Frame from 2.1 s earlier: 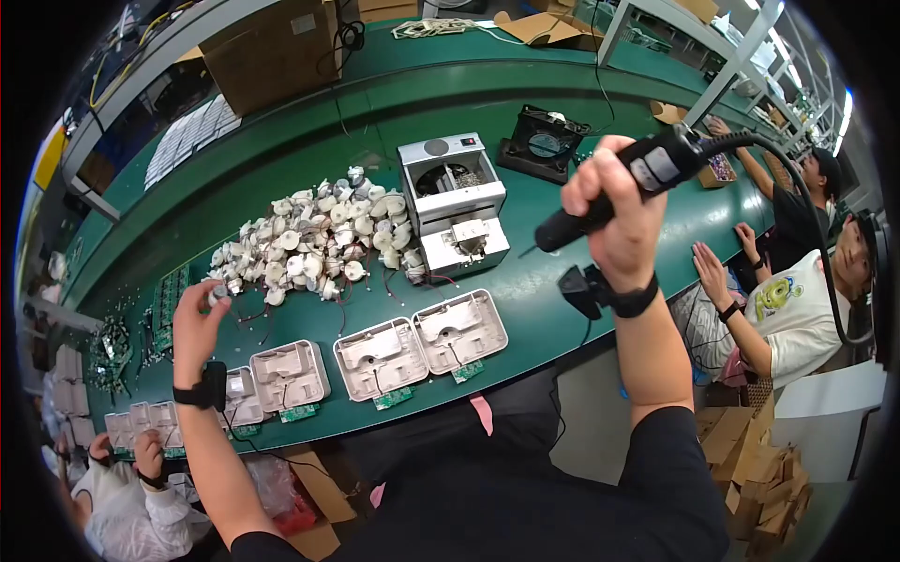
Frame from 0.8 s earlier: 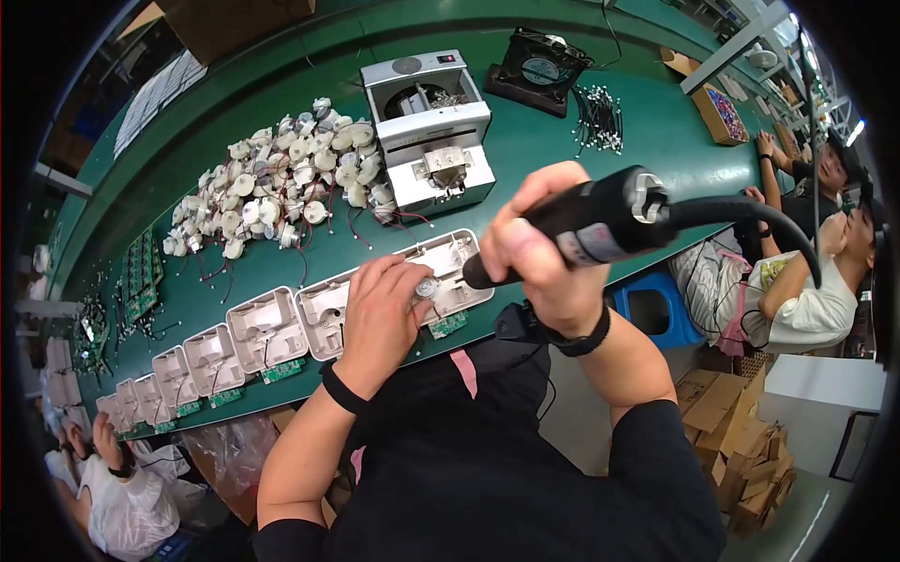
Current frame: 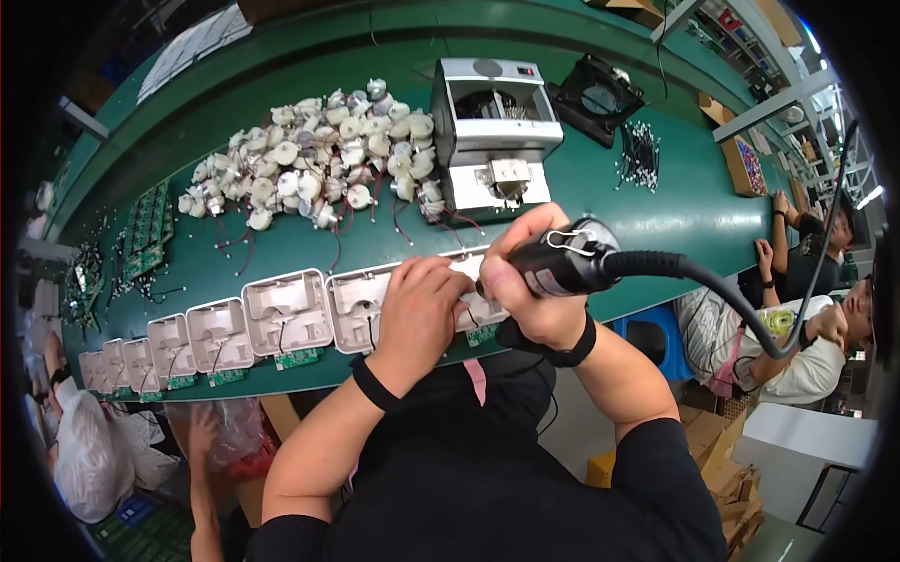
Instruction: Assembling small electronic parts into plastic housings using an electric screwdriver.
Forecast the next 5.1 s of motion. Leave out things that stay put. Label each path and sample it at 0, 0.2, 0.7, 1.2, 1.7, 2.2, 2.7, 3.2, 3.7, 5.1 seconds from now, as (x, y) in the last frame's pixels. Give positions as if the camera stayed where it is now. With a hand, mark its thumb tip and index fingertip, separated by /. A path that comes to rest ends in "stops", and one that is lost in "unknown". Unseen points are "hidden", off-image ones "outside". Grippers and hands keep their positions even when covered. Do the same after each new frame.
black electric screwdriver: (551, 263) (639, 227) (625, 180) (545, 274) (535, 281) (646, 347) (639, 377) (673, 365) (672, 350) (661, 307)
small white motor with wires: (465, 296) (459, 296) (489, 283) stops
left hand: (461, 303)/(464, 287) (457, 317)/(461, 295) (448, 338)/(447, 315) (459, 331)/(457, 310) (460, 329)/(458, 308) (429, 334)/(413, 306) (351, 249)/(343, 238) (317, 249)/(323, 219) (307, 233)/(315, 223) (399, 318)/(404, 298)
right hand: (488, 266)/(511, 239) (590, 205)/(609, 184) (566, 161)/(581, 145) (486, 275)/(512, 243) (472, 276)/(499, 250) (638, 332)/(647, 286) (608, 384)/(635, 322) (642, 365)/(661, 315) (640, 346)/(659, 297) (626, 295)/(635, 252)

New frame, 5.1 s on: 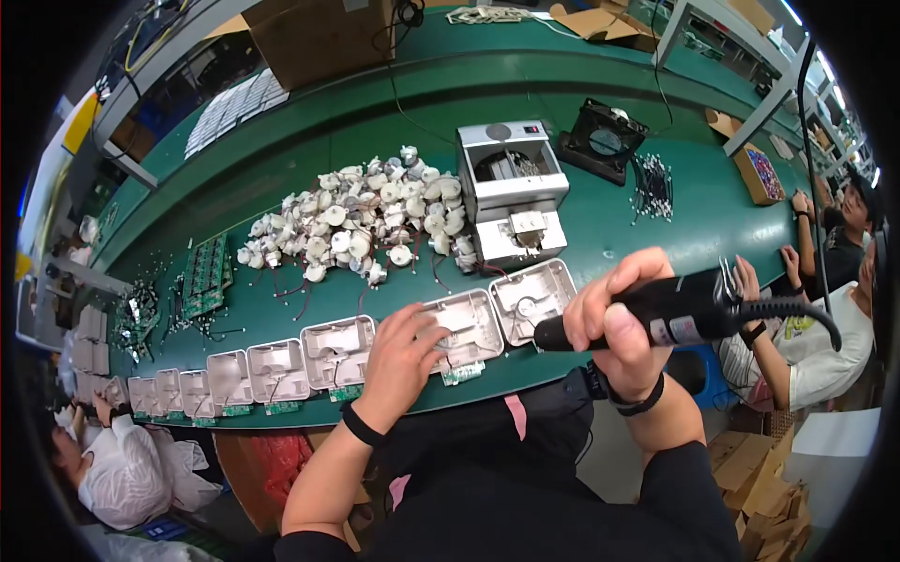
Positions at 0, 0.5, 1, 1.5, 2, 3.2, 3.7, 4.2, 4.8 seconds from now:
black electric screwdriver: (644, 315) (520, 304) (528, 298) (559, 357) (522, 320) (622, 194) (549, 273) (505, 307) (407, 322)
white plastic housing with circuit board: (458, 330) (458, 330) (458, 330) (458, 330) (458, 330) (458, 330) (488, 318) (464, 324) (501, 323)
small white motor with wires: hidden (444, 331) (446, 333) (454, 331) (462, 328) (462, 328) (482, 321) (483, 325) (485, 334)
left hand: (440, 352)/(443, 334) (441, 345)/(439, 328) (444, 351)/(440, 332) (459, 354)/(453, 342) (445, 380)/(439, 333) (461, 372)/(474, 332) (476, 357)/(451, 288) (477, 358)/(450, 290) (441, 422)/(433, 370)
right hand: (609, 307)/(619, 272) (465, 312)/(485, 282) (477, 298)/(496, 269) (532, 382)/(548, 307) (466, 330)/(487, 293) (578, 178)/(591, 160) (497, 279)/(514, 250) (455, 314)/(471, 287) (395, 364)/(409, 312)

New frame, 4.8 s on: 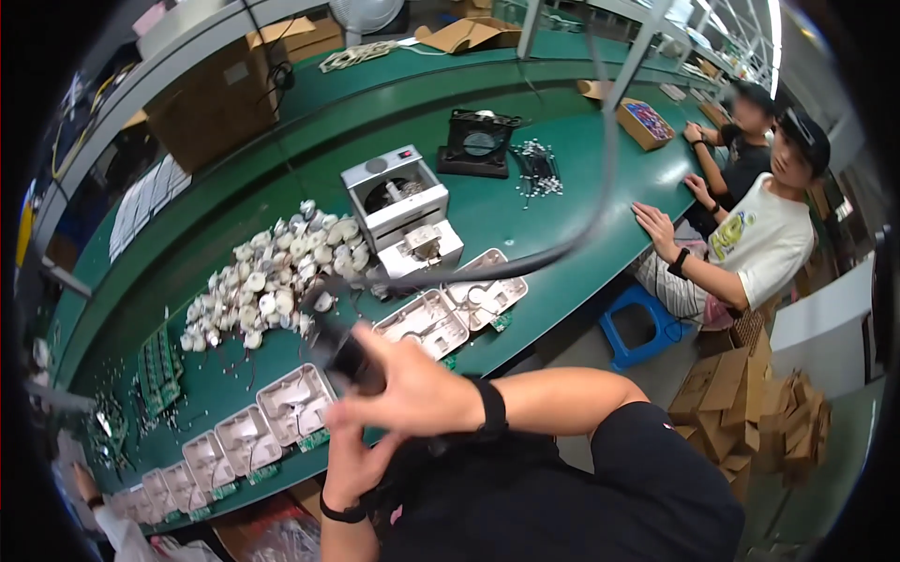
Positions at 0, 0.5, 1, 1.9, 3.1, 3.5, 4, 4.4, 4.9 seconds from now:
black electric screwdriver: (345, 354) (328, 402) (353, 397) (527, 260) (520, 222) (488, 168) (472, 174) (559, 223) (577, 248)
white plastic housing with circuit board: (485, 288) (497, 281) (610, 199) (634, 188) (634, 188) (634, 188) (634, 188) hidden hidden
white plastic housing with circuit board: (422, 327) (428, 330) (574, 231) (626, 199) (626, 199) (626, 199) (626, 199) hidden hidden
white plastic housing with circuit board: (297, 403) (297, 403) (297, 403) (308, 393) (358, 368) (406, 352) (436, 324) stops
white plastic housing with circuit board: (247, 440) (247, 440) (247, 440) (247, 429) (279, 410) (326, 383) (358, 357) stops
small white motor with wires: (411, 341) (419, 342) (570, 240) hidden hidden hidden hidden hidden hidden
small white motor with wires: hidden hidden hidden (304, 321) (304, 321) (304, 321) (304, 321) (306, 318) (309, 340)
left hand: (408, 439)/(384, 394) (394, 451)/(381, 416) (414, 443)/(403, 406) (283, 422)/(277, 433) (333, 395)/(326, 403) (374, 376)/(368, 387) (406, 353)/(390, 357) (305, 333)/(308, 313) (313, 341)/(314, 322)
right hand: (341, 389)/(340, 341) (471, 312)/(476, 309) (597, 212)/(599, 212) (500, 255)/(511, 231) (505, 197)/(496, 187) (458, 145)/(458, 142) (439, 162)/(442, 165) (549, 207)/(537, 196) (580, 235)/(557, 215)

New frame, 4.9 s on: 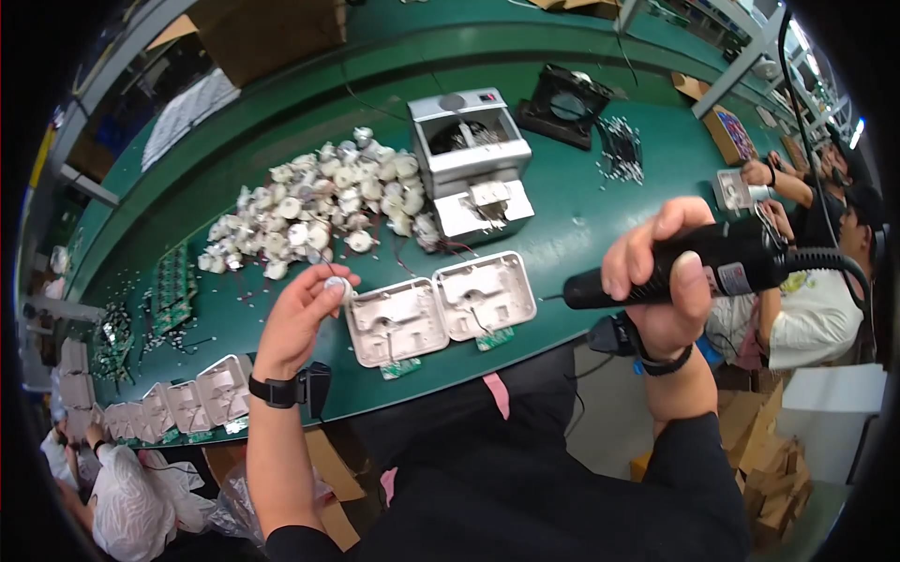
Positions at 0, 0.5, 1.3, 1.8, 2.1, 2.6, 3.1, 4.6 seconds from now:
black electric screwdriver: (678, 270) (682, 273) (596, 268) (550, 259) (550, 266) (531, 258) (564, 139) (528, 251)
white plastic housing with circuit board: (397, 322) (397, 322) (397, 322) (397, 322) (397, 322) (397, 322) (397, 322) (415, 320)
small white motor with wires: (337, 289) (475, 322) (477, 297) (470, 297) (469, 299) (510, 285) (564, 265) (564, 265)
left hand: (342, 290)/(347, 269) (474, 344)/(471, 319) (467, 328)/(466, 299) (465, 328)/(465, 301) (463, 310)/(464, 288) (461, 310)/(463, 286) (371, 341)/(344, 314) (377, 336)/(367, 319)
right hand: (689, 259)/(661, 222) (683, 276)/(657, 235) (541, 276)/(556, 240) (496, 270)/(512, 240) (492, 278)/(509, 244) (484, 272)/(499, 242) (531, 117)/(532, 114) (477, 276)/(488, 242)

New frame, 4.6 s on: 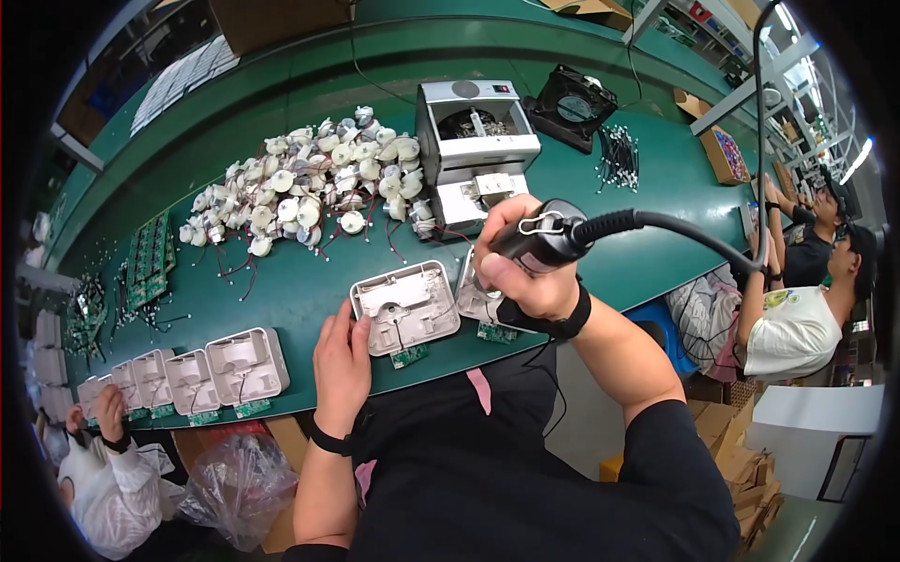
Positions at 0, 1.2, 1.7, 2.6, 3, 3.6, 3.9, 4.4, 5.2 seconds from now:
black electric screwdriver: (534, 242) (642, 198) (667, 244) (668, 279) (668, 271) (586, 257) (556, 246) (583, 230) (531, 266)
white plastic housing with circuit board: (405, 306) (475, 284) (475, 284) (475, 284) (475, 284) (475, 284) (475, 284) (480, 281) (465, 287)
small white motor with wires: (423, 226) (421, 221) (389, 241) (448, 290) (474, 298) hidden hidden hidden hidden
left hand: (361, 321)/(350, 302) (422, 242)/(415, 216) (389, 242)/(366, 229) (437, 302)/(442, 280) (458, 310)/(470, 285) (458, 302)/(467, 280) (455, 300)/(465, 278) (454, 301)/(464, 272) (455, 339)/(433, 256)
right hand: (480, 263)/(493, 229) (639, 169)/(613, 157) (681, 237)/(649, 201) (669, 283)/(640, 237) (659, 274)/(635, 234) (536, 259)/(550, 227) (506, 250)/(522, 225) (537, 227)/(545, 204) (479, 273)/(493, 235)

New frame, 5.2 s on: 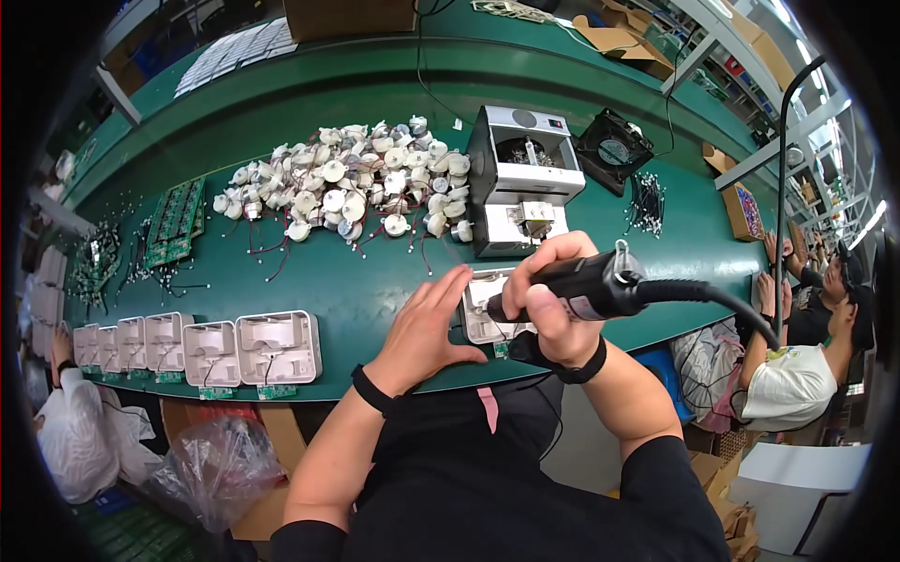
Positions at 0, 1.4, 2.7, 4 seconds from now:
black electric screwdriver: (574, 291) (366, 353) (581, 347) (609, 267)
white plastic housing with circuit board: hidden (578, 283) (735, 251) (735, 251)
white plastic housing with circuit board: (499, 305) (494, 295) (716, 252) (716, 252)
white plastic housing with circuit board: (166, 343) (166, 343) (166, 343) (283, 345)
left hand: (478, 354)/(471, 272) (411, 430)/(418, 385) (458, 385)/(439, 344) (307, 372)/(254, 315)
right hand: (528, 290)/(542, 259) (545, 306)/(548, 309) (587, 365)/(564, 310) (578, 260)/(588, 256)

